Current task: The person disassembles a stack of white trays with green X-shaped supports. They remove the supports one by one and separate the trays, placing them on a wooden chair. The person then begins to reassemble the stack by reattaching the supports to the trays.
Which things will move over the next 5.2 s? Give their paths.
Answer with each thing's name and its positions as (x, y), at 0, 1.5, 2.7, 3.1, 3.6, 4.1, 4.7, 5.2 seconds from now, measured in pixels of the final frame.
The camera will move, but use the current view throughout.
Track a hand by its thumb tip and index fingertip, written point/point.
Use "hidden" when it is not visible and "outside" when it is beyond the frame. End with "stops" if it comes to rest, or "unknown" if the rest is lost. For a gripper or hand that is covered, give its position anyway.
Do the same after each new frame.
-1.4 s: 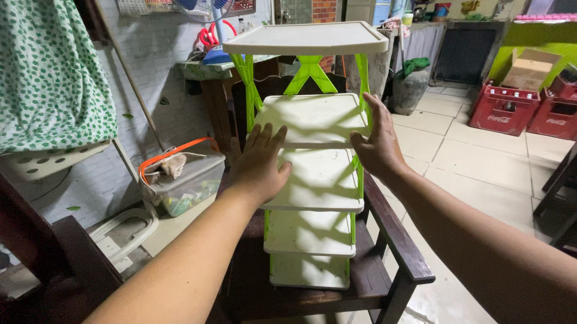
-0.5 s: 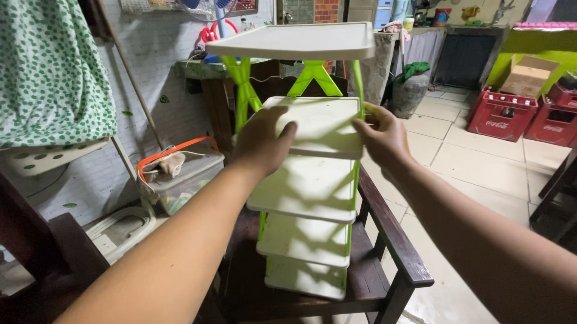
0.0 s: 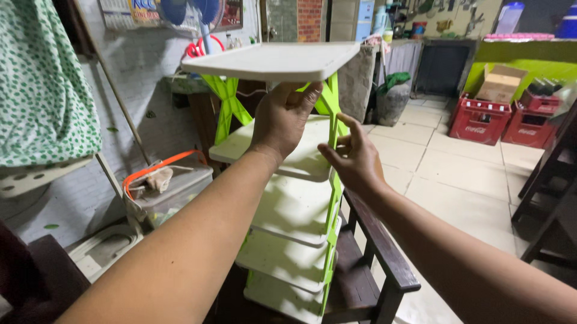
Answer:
white tray rack with green X supports: (287, 193) (282, 189) (270, 185) (280, 185) (264, 202) (281, 210) (305, 201) (299, 207)
white plastic tray: (275, 59) (267, 50) (257, 42) (272, 54) (262, 62) (261, 67) (277, 46) (281, 44)
left hand: (319, 91)/(310, 90) (262, 49)/(272, 62) (178, 83)/(186, 94) (202, 73)/(206, 80) (182, 78)/(180, 85) (181, 94)/(164, 94) (224, 96)/(194, 96) (229, 96)/(200, 93)
right hand: (320, 148)/(339, 115) (330, 66)/(330, 59) (336, 39)/(328, 56) (341, 55)/(328, 56) (347, 63)/(338, 51) (331, 50)/(302, 49) (351, 69)/(345, 79) (233, 48)/(213, 65)

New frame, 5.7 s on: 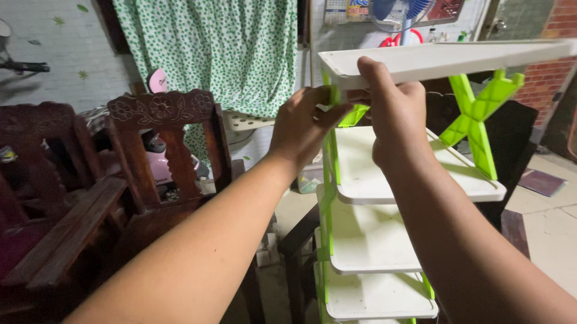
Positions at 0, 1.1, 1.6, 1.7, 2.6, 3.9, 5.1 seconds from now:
white tray rack with green X supports: (379, 229) (360, 215) (348, 205) (344, 207) (347, 214) (356, 212) (354, 212)
white plastic tray: (442, 59) (411, 61) (379, 69) (377, 70) (411, 72) (391, 75) hidden
left hand: (352, 107)/(337, 98) (323, 98)/(315, 82) (326, 66)/(338, 72) (321, 62)/(339, 71) (335, 48)/(330, 28) (344, 43)/(350, 24) unknown
right hand: (368, 65)/(359, 74) (379, 66)/(370, 76) (368, 68)/(344, 73) (368, 69)/(347, 70) (376, 87)/(365, 83) (431, 185)/(438, 190) (483, 94)/(460, 101)

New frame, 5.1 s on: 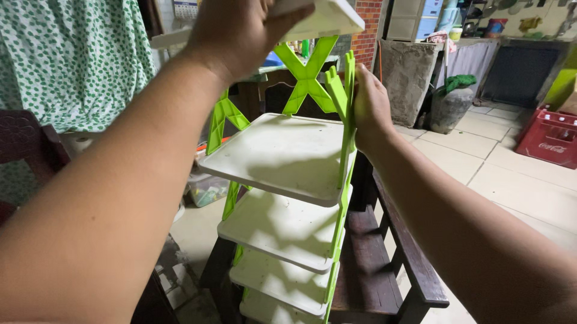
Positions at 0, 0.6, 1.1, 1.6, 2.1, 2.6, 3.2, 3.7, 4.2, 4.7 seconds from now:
white tray rack with green X supports: (284, 205) (283, 205) (295, 204) (306, 205) (303, 204) (305, 204) (304, 205) (307, 206) (306, 196) (304, 206)
white plastic tray: hidden (287, 54) (299, 50) (313, 45) (307, 57) (322, 49) (290, 57) (265, 54) (277, 37) (304, 46)
right hand: (361, 69)/(344, 78) (364, 94)/(357, 91) (362, 129)/(361, 129) (366, 135)/(374, 136) (368, 65)/(366, 75) (364, 59)/(362, 66) (361, 63)/(366, 73) (359, 69)/(364, 76) (359, 64)/(362, 70) (340, 93)/(342, 82)

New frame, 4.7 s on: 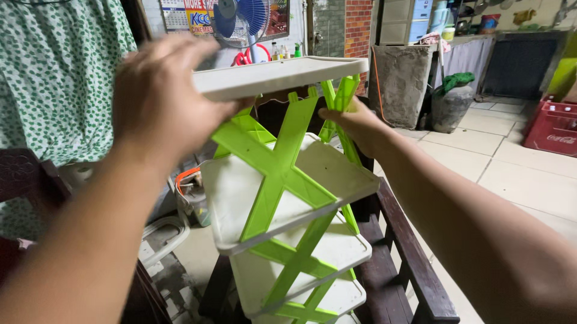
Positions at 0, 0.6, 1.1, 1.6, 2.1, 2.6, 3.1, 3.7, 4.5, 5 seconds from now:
white tray rack with green X supports: (296, 229) (294, 223) (291, 219) (283, 240) (289, 228) (287, 225) (293, 218) (292, 219) (297, 207) (296, 205)
white plastic tray: (270, 76) (274, 74) (291, 74) (288, 84) (284, 63) (237, 33) (196, 81) (164, 164) (225, 263) (227, 280)
left hand: (244, 100)/(212, 48) (216, 178)/(205, 166) (182, 125)/(193, 131) (264, 107)/(259, 62) (249, 79)/(246, 72) (199, 14)/(192, 35) (152, 46)/(151, 52) (136, 152)/(128, 156) (215, 260)/(209, 268) (213, 289)/(207, 284)
right hand: (323, 111)/(325, 100) (340, 98)/(337, 106) (319, 128)/(357, 101) (378, 70)/(368, 77) (378, 64)/(370, 75) (357, 108)/(348, 121) (377, 98)/(360, 111) (358, 134)/(375, 117) (358, 172)/(365, 122) (363, 170)/(366, 124)

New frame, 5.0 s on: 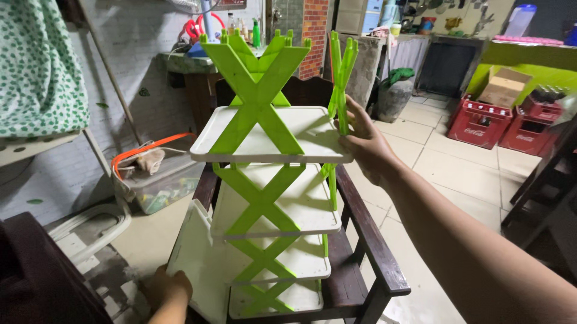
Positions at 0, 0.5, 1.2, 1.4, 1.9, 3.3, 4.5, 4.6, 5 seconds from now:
white tray rack with green X supports: (272, 180) (276, 181) (277, 185) (276, 186) (275, 186) (273, 186) (284, 183) stops
left hand: (179, 273)/(171, 269) (179, 256)/(156, 242) (235, 130)/(240, 126) (217, 128)/(222, 124) (196, 150)/(212, 140) (194, 150)/(212, 142) (243, 135)/(244, 132) stops
right hand: (340, 144)/(343, 97) (340, 133)/(351, 97) (294, 147)/(297, 144) (295, 147)/(299, 146) (286, 145)/(289, 150) (279, 139)/(279, 141) (314, 141)/(300, 151) (313, 144)/(301, 152) (311, 148)/(299, 158)

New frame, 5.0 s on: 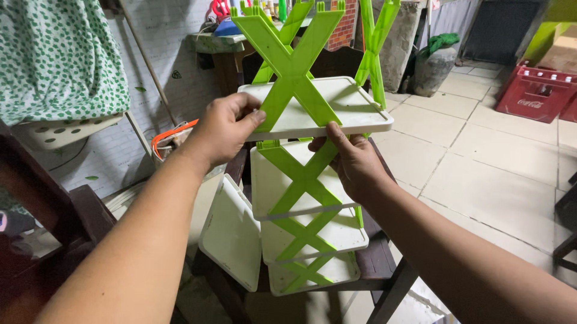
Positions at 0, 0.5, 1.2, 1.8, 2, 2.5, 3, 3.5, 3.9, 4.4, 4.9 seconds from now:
left hand: (265, 113)/(269, 110) (270, 110)/(273, 112) (270, 113)/(275, 112) (294, 91)/(291, 92) (306, 77)/(308, 82) (305, 73)/(308, 82) (305, 74)/(310, 78) (275, 112)/(267, 114) (262, 121)/(257, 122) (257, 121)/(253, 124) (258, 125)/(255, 127)
right hand: (336, 126)/(323, 137) (339, 126)/(327, 137) (340, 129)/(327, 141) (345, 121)/(324, 134) (352, 119)/(323, 128) (353, 122)/(323, 131) (352, 121)/(321, 134) (352, 117)/(320, 138) (324, 109)/(333, 99) (315, 110)/(315, 112) (316, 110)/(312, 110)

